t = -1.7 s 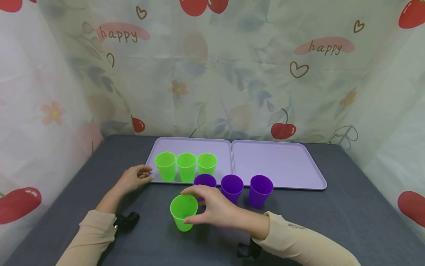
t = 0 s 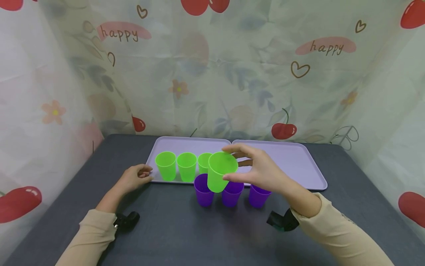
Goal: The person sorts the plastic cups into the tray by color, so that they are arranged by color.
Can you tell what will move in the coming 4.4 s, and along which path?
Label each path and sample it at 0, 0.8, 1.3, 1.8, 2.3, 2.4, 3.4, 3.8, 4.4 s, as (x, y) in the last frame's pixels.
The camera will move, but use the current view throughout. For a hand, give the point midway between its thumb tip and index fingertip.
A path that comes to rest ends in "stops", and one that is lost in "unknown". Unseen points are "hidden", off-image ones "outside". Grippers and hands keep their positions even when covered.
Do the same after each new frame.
green plastic cup: (221, 171) (232, 156) (233, 153) (231, 154) (228, 158) (228, 159) (227, 166) stops
right hand: (222, 164) (233, 148) (234, 145) (231, 146) (227, 150) (227, 151) (226, 159) (230, 152) (264, 152)

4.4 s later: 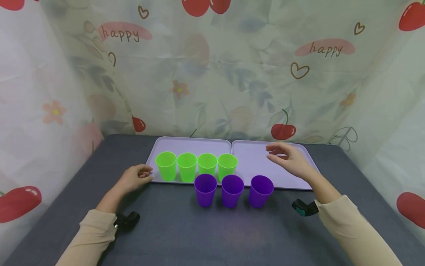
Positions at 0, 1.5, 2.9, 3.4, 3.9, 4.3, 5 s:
purple plastic cup: (205, 190) (205, 190) (206, 189) (206, 184) (209, 170) (222, 158) (247, 156)
left hand: (155, 173) (151, 156) (212, 181) (212, 177) (214, 163) (225, 151) (250, 152)
right hand: (264, 152) (309, 179) stops

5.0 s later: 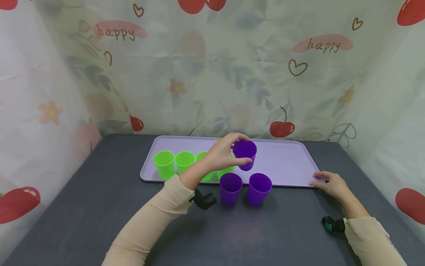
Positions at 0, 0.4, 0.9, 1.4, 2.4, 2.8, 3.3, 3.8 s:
purple plastic cup: (245, 155) (250, 161) (248, 165) stops
left hand: (248, 150) (253, 156) (252, 159) (253, 160) (232, 169) (228, 180) (232, 182) (233, 180)

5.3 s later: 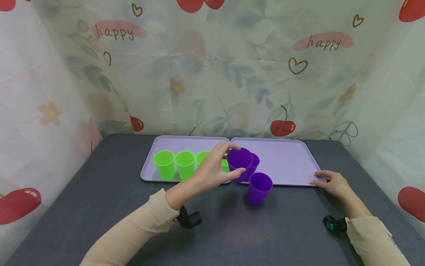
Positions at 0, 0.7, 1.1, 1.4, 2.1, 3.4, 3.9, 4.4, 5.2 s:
purple plastic cup: (240, 165) (261, 149) (268, 151) (272, 154) (270, 164) stops
left hand: (241, 159) (261, 144) (269, 147) (273, 150) (271, 159) (255, 170) (251, 183) (259, 181) (261, 181)

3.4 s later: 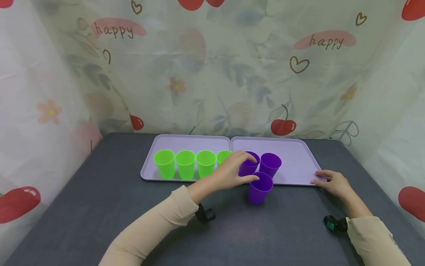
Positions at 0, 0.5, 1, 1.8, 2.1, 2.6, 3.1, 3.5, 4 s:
purple plastic cup: (260, 188) (260, 188) (260, 188) (260, 188) (261, 188) (267, 185) (280, 180) (289, 176) (293, 167)
left hand: (255, 170) (252, 183) (259, 181) (261, 181) (262, 181) (268, 179) (279, 176) (288, 170) (292, 163)

